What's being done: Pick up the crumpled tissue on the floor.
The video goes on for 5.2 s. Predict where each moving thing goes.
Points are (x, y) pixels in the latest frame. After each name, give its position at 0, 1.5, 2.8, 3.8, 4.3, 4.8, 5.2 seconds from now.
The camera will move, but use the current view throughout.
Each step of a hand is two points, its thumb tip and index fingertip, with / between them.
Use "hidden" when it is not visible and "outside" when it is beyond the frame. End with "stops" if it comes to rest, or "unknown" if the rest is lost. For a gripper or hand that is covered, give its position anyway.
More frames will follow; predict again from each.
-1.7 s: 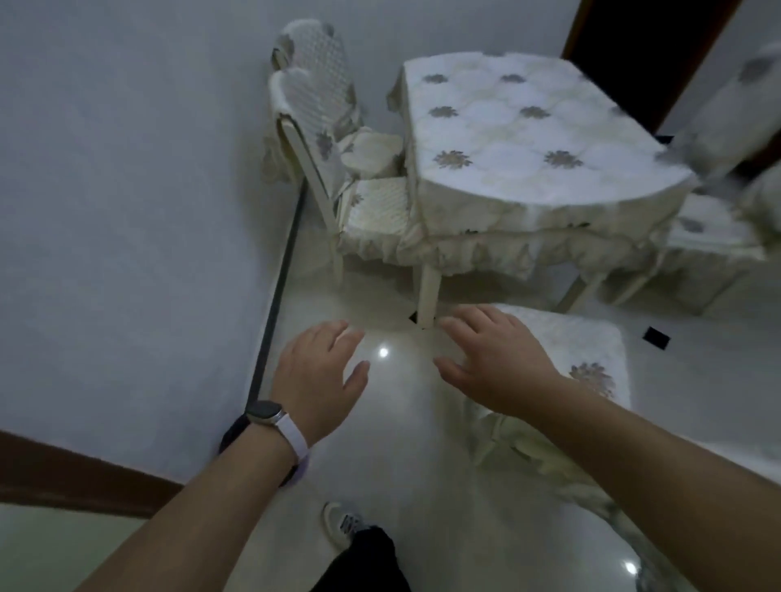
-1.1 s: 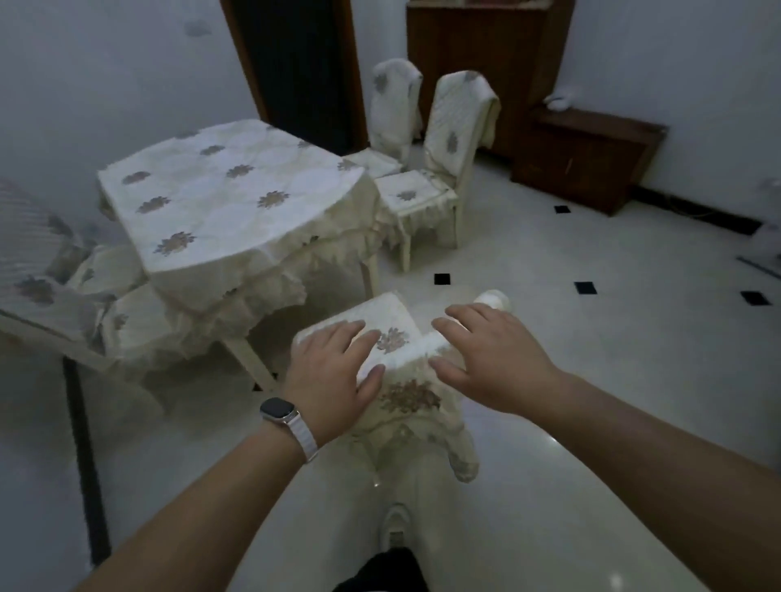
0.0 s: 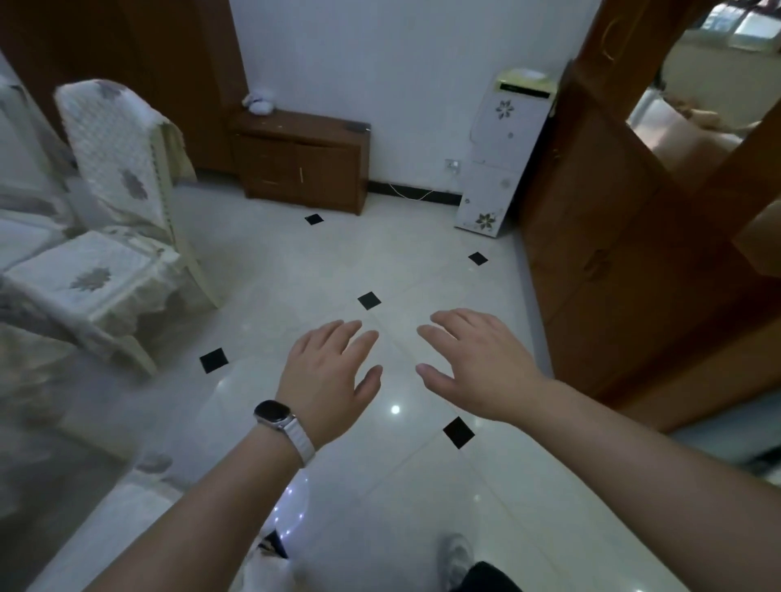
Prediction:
left hand: (374, 367)/(366, 340) (312, 116)/(306, 109) (272, 49)/(263, 44) (141, 22)/(131, 19) (82, 9)/(69, 7) outside outside
right hand: (424, 365)/(429, 334) (342, 111)/(346, 111) (285, 44)/(281, 44) (150, 13)/(144, 10) (89, 0)/outside outside outside

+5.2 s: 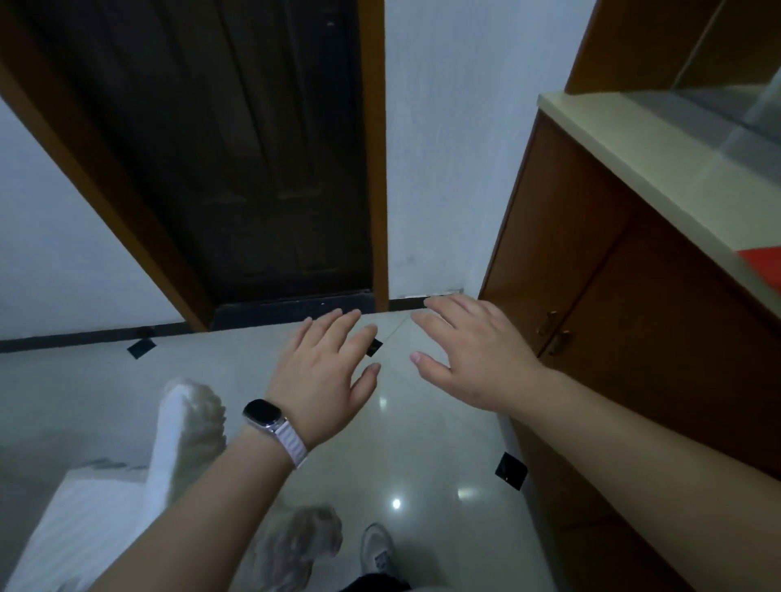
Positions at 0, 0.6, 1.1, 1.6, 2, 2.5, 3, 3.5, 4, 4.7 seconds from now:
left hand: (373, 366)/(367, 331) (280, 249)/(271, 230) (236, 177)/(219, 168) (151, 195)/(132, 186) (4, 196)/outside outside outside outside outside outside
right hand: (413, 349)/(415, 316) (306, 229)/(306, 215) (257, 161)/(244, 154) (172, 169)/(158, 164) (37, 167)/(33, 164) outside outside outside outside outside

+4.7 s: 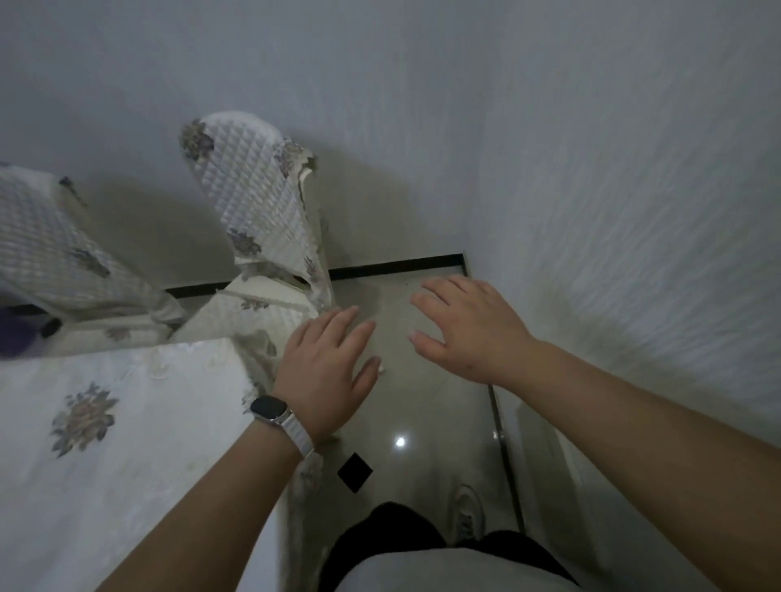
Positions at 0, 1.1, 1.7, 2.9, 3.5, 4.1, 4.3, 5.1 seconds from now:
crumpled white tissue: (381, 369) (381, 369) (381, 369) (387, 350) (372, 303) (275, 265) (232, 268) (94, 331)
crumpled white tissue: (450, 356) (450, 356) (450, 356) (432, 338) (405, 286) (314, 235) (268, 227) (98, 268)
left hand: (375, 360)/(365, 329) (388, 319)/(387, 311) (394, 369)/(389, 363) (392, 354)/(387, 347) (380, 306)/(373, 300) (282, 270)/(273, 258) (240, 274)/(229, 259) (110, 325)/(79, 325)
right hand: (414, 334)/(419, 302) (420, 315)/(428, 308) (443, 357)/(442, 346) (433, 339)/(434, 337) (407, 287)/(406, 287) (319, 237)/(316, 237) (274, 229)/(268, 226) (106, 269)/(93, 276)

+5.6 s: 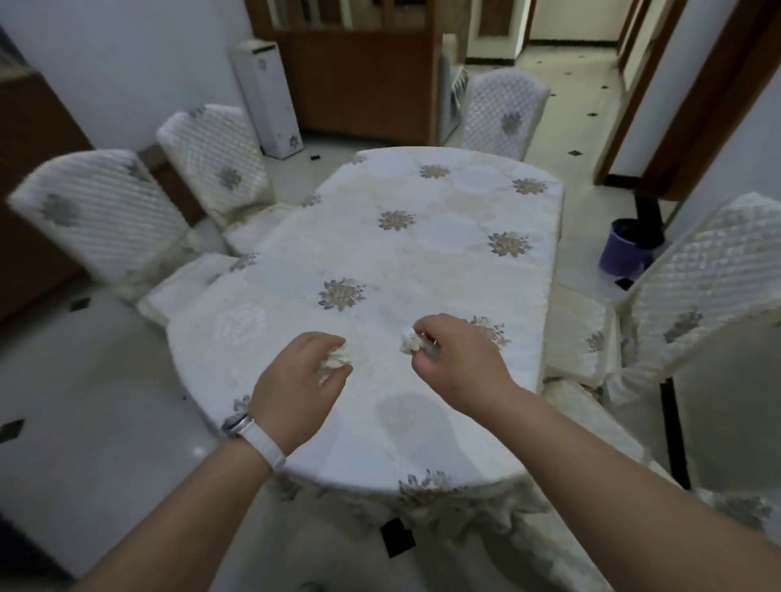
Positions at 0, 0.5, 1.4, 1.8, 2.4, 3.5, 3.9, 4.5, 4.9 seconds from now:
crumpled white tissue: (336, 359) (99, 367) outside outside outside outside outside outside outside
crumpled white tissue: (414, 342) (175, 330) outside outside outside outside outside outside outside
left hand: (344, 367)/(343, 344) (118, 368)/(118, 349) outside outside outside outside outside outside outside
right hand: (417, 343)/(411, 338) (178, 332)/(177, 323) outside outside outside outside outside outside outside

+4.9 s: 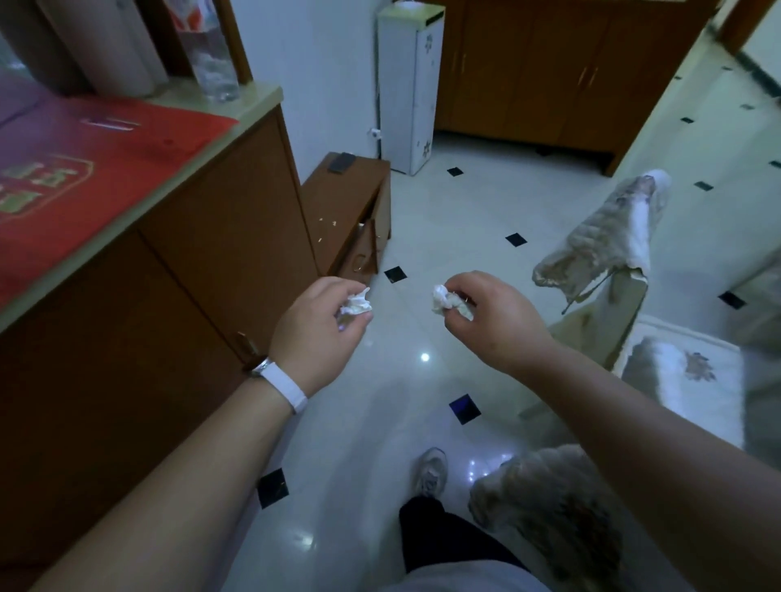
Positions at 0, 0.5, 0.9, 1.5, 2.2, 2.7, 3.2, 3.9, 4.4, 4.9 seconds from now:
crumpled white tissue: (355, 305) (426, 183) (475, 151) (490, 83) (565, 50) (605, 32) (628, 11) (707, 13) (767, 13) outside
crumpled white tissue: (448, 300) (493, 191) (533, 169) (543, 88) (607, 61) (644, 36) (659, 17) (734, 23) outside outside
left hand: (364, 314)/(364, 291) (433, 188)/(434, 173) (479, 156)/(482, 144) (494, 85)/(498, 78) (567, 53)/(571, 47) (607, 35)/(612, 29) (632, 11)/(637, 8) (707, 16)/(713, 12) (768, 15)/(776, 12) outside
right hand: (449, 305)/(447, 303) (494, 193)/(492, 191) (535, 172)/(534, 171) (542, 89)/(543, 88) (606, 62)/(606, 63) (645, 38)/(644, 38) (658, 19)/(659, 17) (734, 23)/(733, 25) outside outside

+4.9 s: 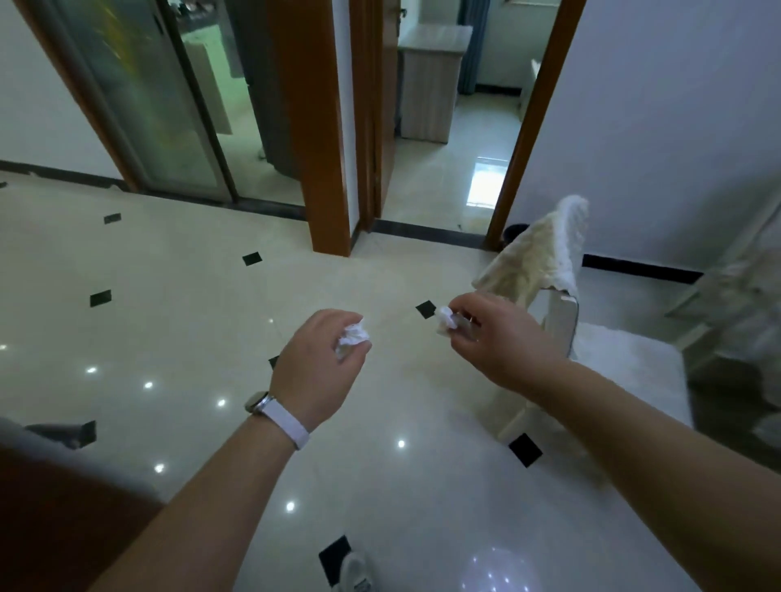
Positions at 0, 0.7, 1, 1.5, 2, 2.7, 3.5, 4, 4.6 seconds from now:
crumpled white tissue: (353, 337) (356, 211) (394, 167) (435, 144) (443, 112) (501, 104) (551, 118) (553, 157) (522, 221)
crumpled white tissue: (449, 319) (416, 212) (445, 174) (478, 156) (477, 118) (531, 118) (573, 131) (562, 166) (529, 228)
left hand: (361, 341)/(358, 320) (362, 215)/(363, 202) (400, 169)/(399, 161) (439, 147)/(441, 140) (445, 114)/(449, 109) (501, 107)/(506, 103) (552, 120)/(557, 118) (552, 158)/(557, 158) (523, 222)/(526, 222)
right hand: (451, 327)/(447, 312) (417, 215)/(417, 211) (446, 177)/(445, 175) (477, 158)/(478, 158) (475, 121)/(477, 119) (529, 118)/(530, 119) (572, 130)/(573, 133) (561, 165)/(561, 167) (529, 227)/(531, 230)

